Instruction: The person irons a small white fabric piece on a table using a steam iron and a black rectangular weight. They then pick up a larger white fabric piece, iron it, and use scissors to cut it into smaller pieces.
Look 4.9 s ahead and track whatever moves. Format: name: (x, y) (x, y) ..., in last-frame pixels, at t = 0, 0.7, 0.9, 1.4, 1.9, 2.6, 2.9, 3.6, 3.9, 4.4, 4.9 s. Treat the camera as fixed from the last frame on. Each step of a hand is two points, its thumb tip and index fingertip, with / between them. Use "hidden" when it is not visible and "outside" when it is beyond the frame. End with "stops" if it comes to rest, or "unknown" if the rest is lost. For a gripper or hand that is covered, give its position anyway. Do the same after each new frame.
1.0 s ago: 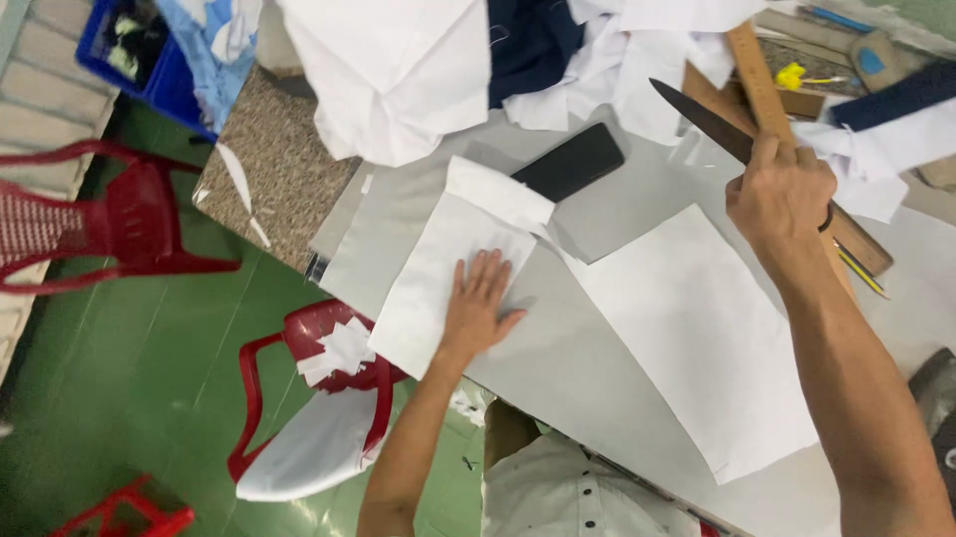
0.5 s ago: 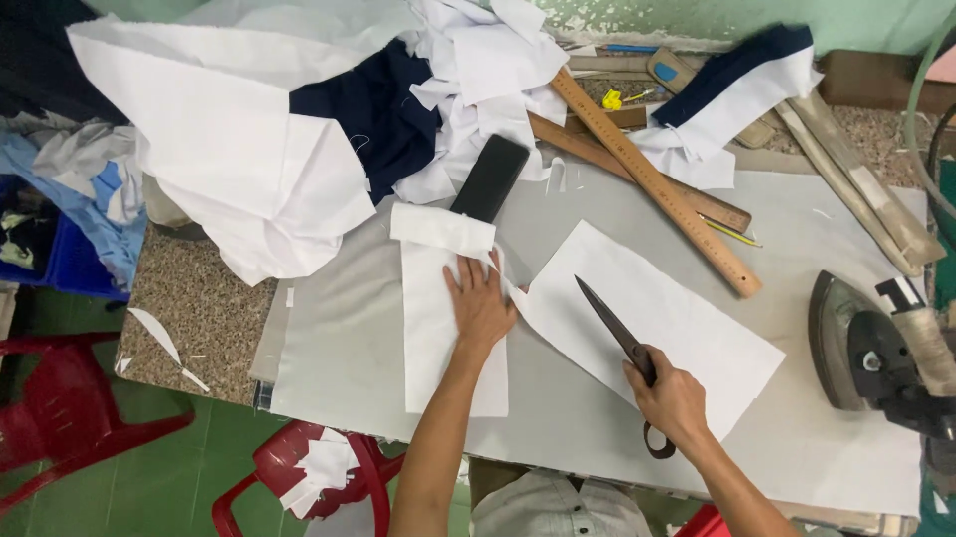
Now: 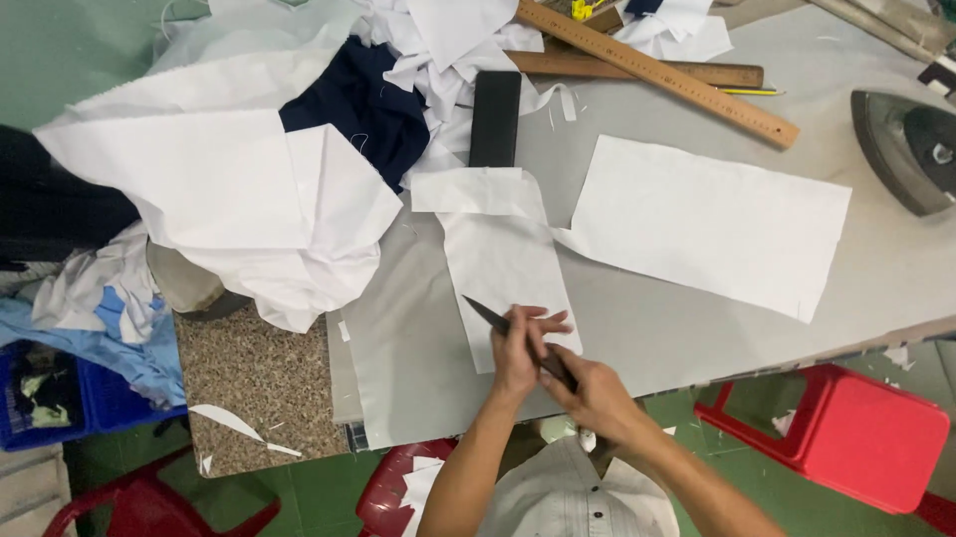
large dark tailor's scissors: (538, 352) (586, 457) (585, 477) (556, 431) (603, 429) (680, 264) (666, 226) (620, 243) (610, 244) (614, 234) (584, 249)
left hand: (511, 307)/(539, 310) (512, 396)/(485, 340) (508, 395)/(478, 345) (509, 398)/(478, 349) (512, 397)/(481, 351) (545, 288)/(493, 273) (541, 284)/(496, 280) (574, 292)/(531, 311) (573, 287)/(530, 305) stops
right hand: (554, 385)/(555, 352) (576, 514)/(587, 477) (585, 522)/(584, 501) (550, 466)/(543, 457) (585, 465)/(575, 461) (704, 312)/(708, 305) (713, 249)/(716, 233) (653, 234)/(680, 239) (645, 242)/(667, 237) (648, 232)/(672, 226) (621, 253)/(636, 243)

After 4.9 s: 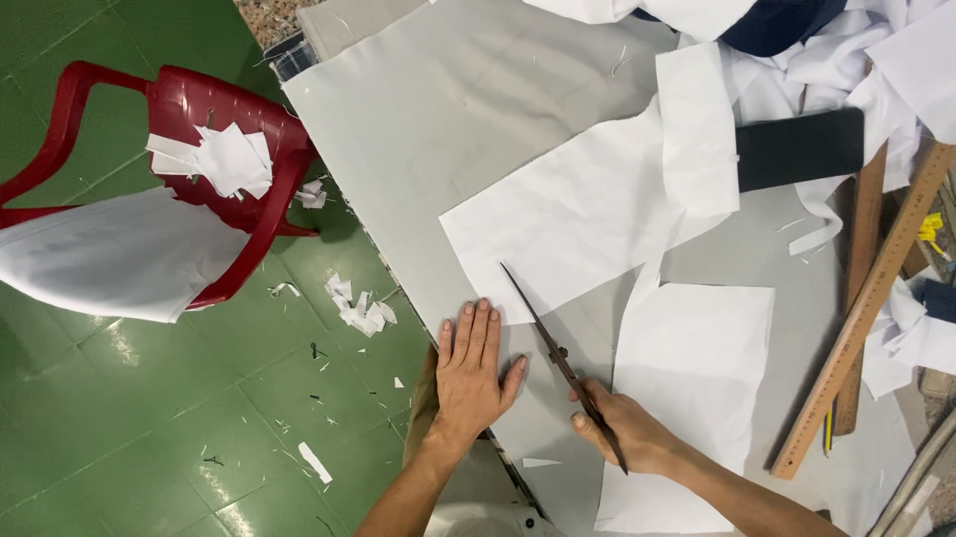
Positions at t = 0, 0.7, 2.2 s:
large dark tailor's scissors: (560, 358) (576, 382) (533, 351)
left hand: (521, 357)/(491, 310) (478, 307)/(473, 301) (501, 306)/(465, 257)
right hand: (570, 412)/(573, 408) (594, 447)/(581, 433) (536, 409)/(540, 402)

